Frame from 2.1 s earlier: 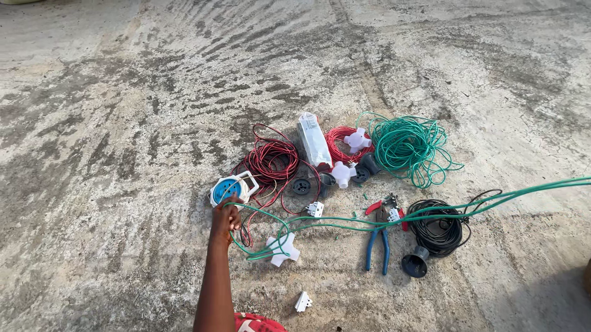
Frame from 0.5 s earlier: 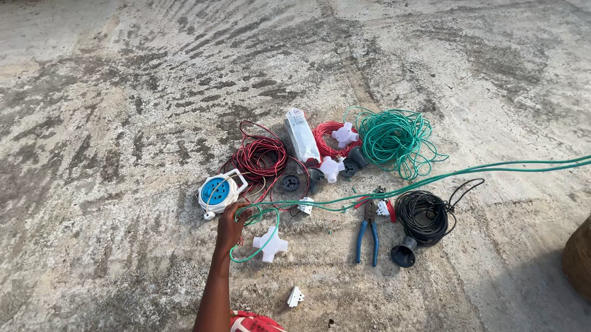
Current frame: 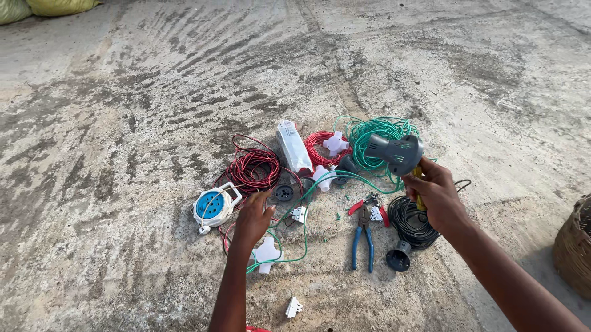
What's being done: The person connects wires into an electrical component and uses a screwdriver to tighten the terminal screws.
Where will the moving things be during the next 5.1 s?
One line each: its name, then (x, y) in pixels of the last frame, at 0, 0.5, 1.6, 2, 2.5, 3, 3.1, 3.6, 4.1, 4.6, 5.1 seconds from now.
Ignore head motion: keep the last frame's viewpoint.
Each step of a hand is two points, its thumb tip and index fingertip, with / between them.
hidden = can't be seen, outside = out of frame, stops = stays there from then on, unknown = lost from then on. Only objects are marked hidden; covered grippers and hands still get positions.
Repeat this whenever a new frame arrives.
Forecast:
grey lamp holder: (397, 153) (350, 194) (332, 203) (353, 196) (372, 214) (344, 197) (343, 199) (344, 200) (336, 197) stops
yellow-handled screwdriver: (419, 187) (390, 193) (365, 216) (395, 204) (391, 192) (377, 205) (380, 202) (375, 203) (363, 231) (364, 243) (363, 246)
green wire lead: (306, 217) (264, 263) (269, 273) (272, 282) (278, 269) (283, 271) (284, 270) (289, 272) (284, 273) (330, 251) (329, 252)
left hand: (275, 211)/(270, 194) (354, 212)/(346, 179) (313, 195)/(319, 188) (358, 212)/(338, 185) (372, 231)/(369, 198) (343, 216)/(333, 192) (343, 218)/(334, 195) (344, 219)/(335, 196) (335, 216)/(324, 193) (331, 216)/(322, 196) (329, 215)/(320, 195)
right hand: (405, 177)/(402, 162) (376, 210)/(380, 200) (355, 231)/(360, 226) (385, 190)/(375, 190) (377, 183)/(371, 190) (360, 215)/(362, 201) (359, 214)/(363, 200) (360, 213)/(366, 203) (359, 236)/(347, 206) (366, 238)/(349, 209) (367, 237)/(349, 206)

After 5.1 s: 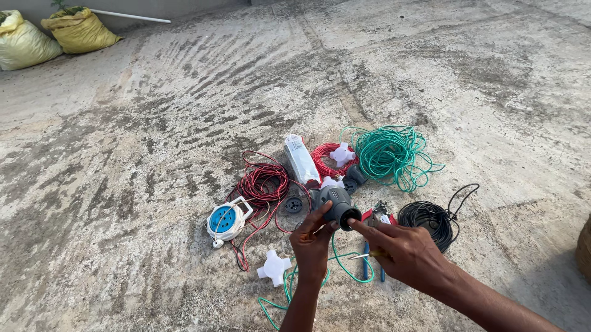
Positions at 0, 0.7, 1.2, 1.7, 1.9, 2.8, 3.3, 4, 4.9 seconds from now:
grey lamp holder: (338, 207) (334, 208) (337, 212) (330, 210) (335, 215) (324, 214) (312, 229) (331, 232) (332, 231)
yellow-handled screwdriver: (371, 255) (357, 231) (359, 232) (380, 222) (374, 209) (362, 219) (363, 243) (371, 242) (370, 243)
green wire lead: (339, 262) (335, 259) (335, 261) (334, 262) (336, 263) (333, 269) (333, 274) (340, 280) (340, 280)
left hand: (337, 225)/(326, 206) (332, 225)/(321, 204) (335, 229)/(326, 207) (327, 228)/(318, 206) (328, 232)/(321, 210) (336, 226)/(315, 202) (291, 218)/(299, 204) (314, 214)/(323, 211) (316, 214)/(324, 211)
right hand: (375, 245)/(355, 215) (369, 251)/(359, 226) (370, 250)/(359, 225) (375, 233)/(370, 205) (362, 221)/(367, 209) (354, 229)/(356, 215) (357, 251)/(350, 234) (361, 249)/(357, 234) (364, 250)/(358, 234)

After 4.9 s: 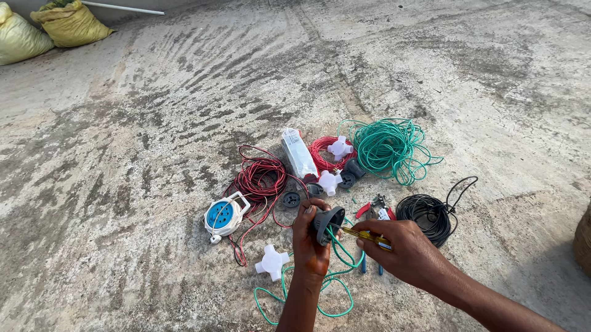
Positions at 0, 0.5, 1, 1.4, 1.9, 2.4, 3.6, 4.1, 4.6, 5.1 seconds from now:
grey lamp holder: (327, 225) (331, 221) (325, 218) (345, 195) (392, 157) (465, 116) (406, 180) (585, 119) (483, 171) (454, 211)
yellow-handled screwdriver: (365, 236) (357, 231) (347, 223) (368, 200) (409, 185) (486, 125) hidden (563, 148) (494, 187) (469, 219)
green wire lead: (335, 274) (335, 278) (332, 275) (333, 273) (291, 253) (350, 208) (362, 173) (472, 160) (518, 212) (506, 212)
left hand: (310, 209)/(318, 205) (316, 204)/(322, 209) (310, 199)/(316, 204) (322, 196)/(331, 189) (362, 229)/(336, 198) (342, 229)/(339, 221) (409, 196)/(385, 167) (393, 223)/(395, 216) (444, 265)/(424, 230) (425, 253)/(423, 229)
right hand: (359, 244)/(353, 227) (358, 242)/(349, 226) (367, 244)/(357, 223) (351, 215)/(355, 194) (409, 160)/(396, 160) (496, 121)/(470, 109) (395, 200)/(415, 176) (535, 130)/(590, 129) (489, 186)/(498, 182) (461, 225)/(459, 212)

